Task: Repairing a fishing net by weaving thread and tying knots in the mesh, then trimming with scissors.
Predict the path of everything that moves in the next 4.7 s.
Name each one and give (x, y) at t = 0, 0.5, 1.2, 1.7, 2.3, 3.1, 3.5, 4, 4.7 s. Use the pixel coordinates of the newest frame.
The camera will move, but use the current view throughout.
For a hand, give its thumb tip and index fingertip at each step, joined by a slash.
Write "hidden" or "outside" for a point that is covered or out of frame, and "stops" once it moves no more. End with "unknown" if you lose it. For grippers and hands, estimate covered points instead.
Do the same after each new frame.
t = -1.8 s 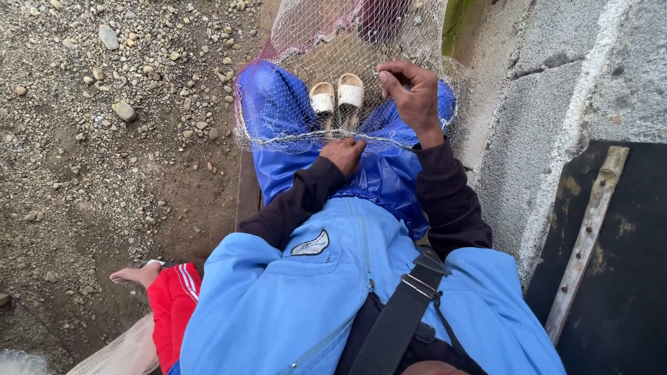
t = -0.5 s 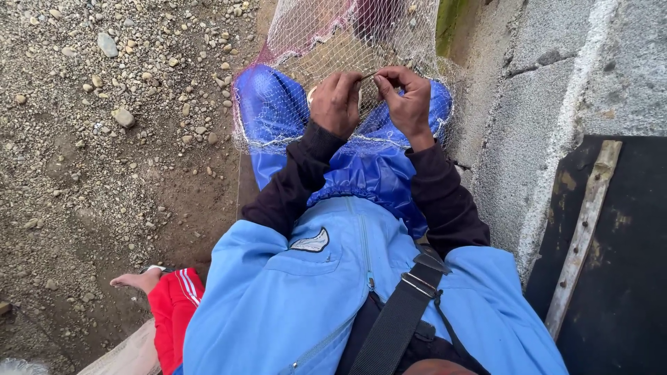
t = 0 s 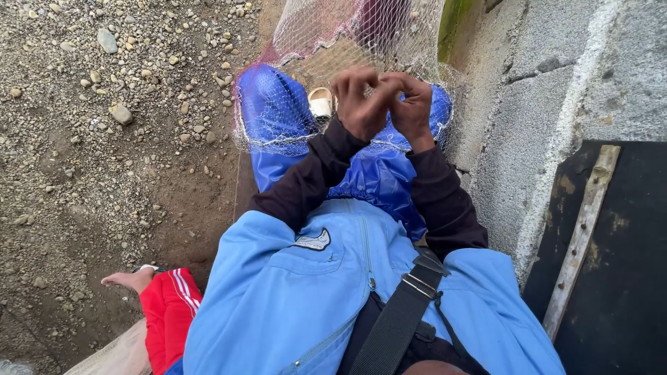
left hand: (384, 81)/(393, 85) (348, 127)/(337, 103) (362, 153)/(369, 146) (359, 146)/(362, 146) (356, 145)/(361, 144) (344, 93)/(357, 78) (369, 85)/(364, 80) (405, 86)/(400, 86) (359, 89)/(363, 87)
right hand: (377, 85)/(378, 80) (377, 78)/(377, 78) (379, 76)/(377, 75) (384, 80)/(378, 76) (375, 83)/(376, 79) (383, 86)/(382, 85) (383, 87)/(383, 87) (379, 94)/(384, 101) (384, 86)/(386, 84)

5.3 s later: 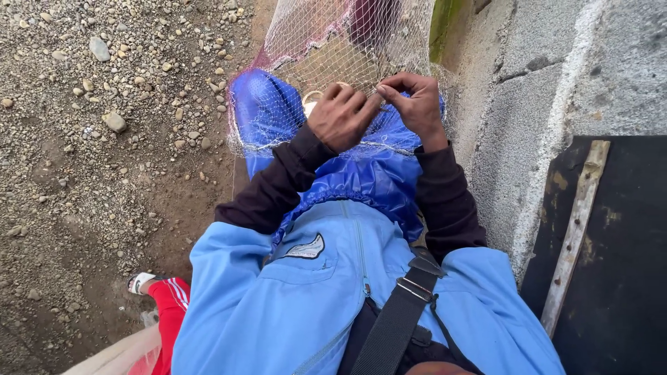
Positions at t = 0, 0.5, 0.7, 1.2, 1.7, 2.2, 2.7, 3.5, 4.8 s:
thin wooden netting needle: hidden hidden hidden (356, 156) (357, 161) (360, 170) (360, 139) (360, 82) hidden
left hand: (379, 107)/(378, 98) (325, 132)/(346, 132) (340, 118)/(335, 98) (354, 150)/(361, 143) (359, 158)/(368, 149) (373, 164)/(385, 146) (349, 112)/(346, 81) (351, 85)/(353, 76) (376, 76)/(379, 68)

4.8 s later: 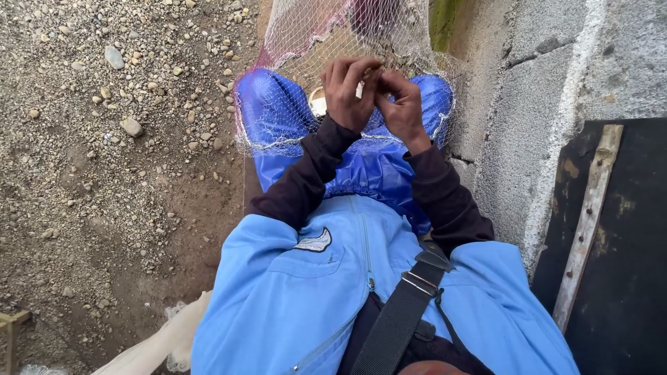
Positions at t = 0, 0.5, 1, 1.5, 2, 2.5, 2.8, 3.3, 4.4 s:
white mesh fishing net: (346, 69) (347, 72) (345, 70) (345, 70) (345, 70) (344, 73) (345, 71) (347, 72) (343, 89)
thin wooden netting needle: hidden (310, 98) (313, 85) hidden hidden hidden hidden (354, 131) hidden
left hand: (375, 69)/(378, 60) (358, 99)/(360, 91) (355, 99)/(353, 92) (393, 137)/(404, 134) (345, 134)/(353, 110) (351, 139)/(363, 122) (355, 136)/(369, 120) (360, 131)/(363, 103) (289, 69)/(268, 55)
right hand: (368, 87)/(365, 80) (369, 91)/(369, 77) (369, 94)/(368, 78) (370, 92)/(367, 78) (368, 87)/(363, 71) (363, 86)/(363, 82) (379, 75)/(373, 68) (386, 72)/(380, 65) (407, 58)/(437, 32)

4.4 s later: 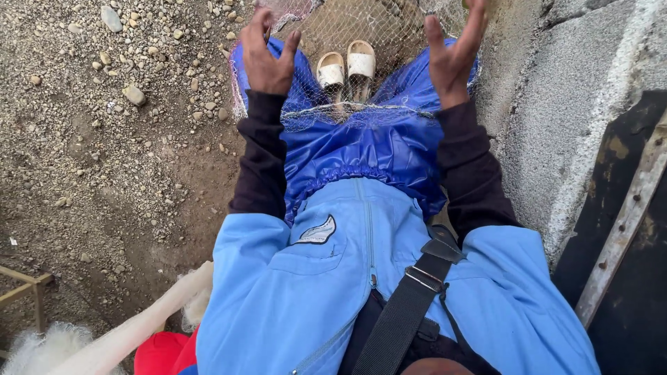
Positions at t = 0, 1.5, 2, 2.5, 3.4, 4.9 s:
white mesh fishing net: (356, 54) (341, 110) (388, 68) (369, 63) (372, 70) (386, 99)
thin wooden netting needle: hidden hidden (258, 98) (242, 88) hidden (372, 183)
left hand: (297, 31)/(273, 13) (183, 162)/(183, 167) (271, 79)/(273, 87) (254, 62)/(259, 66) (327, 116)/(332, 102) (387, 166)/(379, 145)
right hand: (432, 17)/outside (504, 77)/(508, 89) (520, 38)/(513, 59) (350, 163)/(349, 161) (417, 40)/(391, 36) (500, 95)/(413, 81)

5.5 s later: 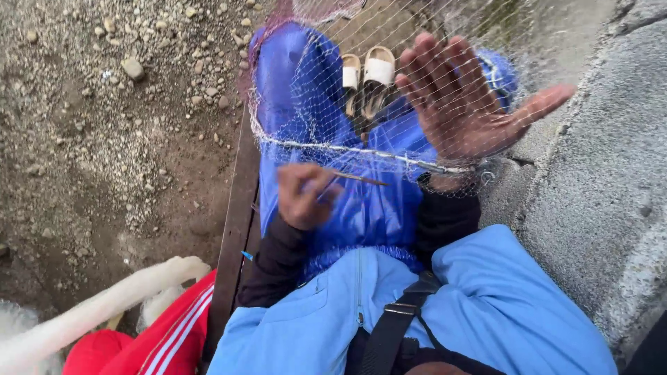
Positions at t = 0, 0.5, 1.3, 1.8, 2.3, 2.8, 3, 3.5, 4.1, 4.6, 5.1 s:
white mesh fishing net: (401, 89) (390, 88) (421, 92) (427, 93) (430, 91) (435, 81) (442, 80) stops
thin wooden netting needle: (349, 176) (360, 165) stops
green-handled scissors: hidden hidden hidden hidden (261, 173) (365, 86) (379, 77) (401, 75) (408, 77) stops
left hand: (336, 184)/(333, 172) (247, 170)/(226, 160) (261, 185)/(247, 178) (266, 227)/(258, 224) (276, 192)/(264, 163) (349, 88)/(369, 62) (356, 71)/(388, 45) (373, 63)/(409, 37) (388, 68)/(416, 40) (393, 78)/(417, 42) (391, 82)/(415, 47)
right hand: (574, 93)/(456, 46) (566, 88)/(459, 30) (568, 87)/(484, 37) (572, 95)/(478, 61) (574, 106)/(463, 72) (570, 119)/(459, 79) (580, 122)/(463, 77) (571, 130)/(456, 86) (565, 129)/(457, 85) (563, 126)/(456, 84) (564, 124)/(463, 85)

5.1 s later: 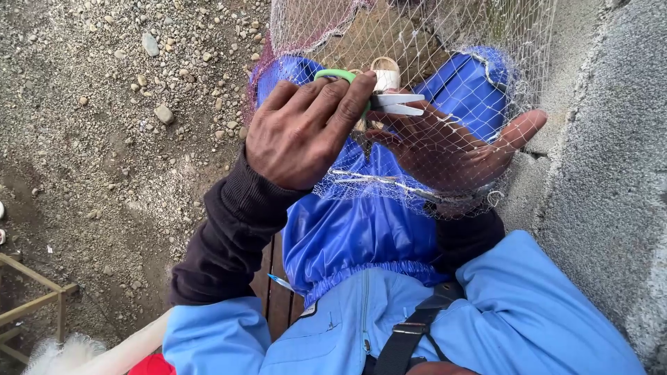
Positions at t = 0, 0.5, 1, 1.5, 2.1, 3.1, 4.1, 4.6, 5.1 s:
white mesh fishing net: (404, 99) (404, 98) (397, 98) (396, 102) (398, 104) (398, 102) (399, 104) (389, 109) (388, 109)
green-handled scissors: (367, 101) (370, 106) (347, 126) (370, 118) (372, 120) (342, 139) (404, 192) (380, 192) (347, 134)
left hand: (355, 105)/(368, 71) (354, 109)/(367, 76) (342, 136)/(340, 101) (363, 125)/(361, 93) (361, 126)/(361, 94) (357, 148)/(339, 114) (419, 209)/(411, 169) (398, 206)/(384, 168) (344, 144)/(337, 116)
right hand: (541, 119)/(414, 101) (542, 118)/(403, 98) (535, 119)/(408, 97) (539, 115)/(407, 99) (534, 121)/(401, 105) (547, 114)/(417, 86) (542, 105)/(431, 94) (552, 114)/(420, 62) (552, 117)/(414, 76)

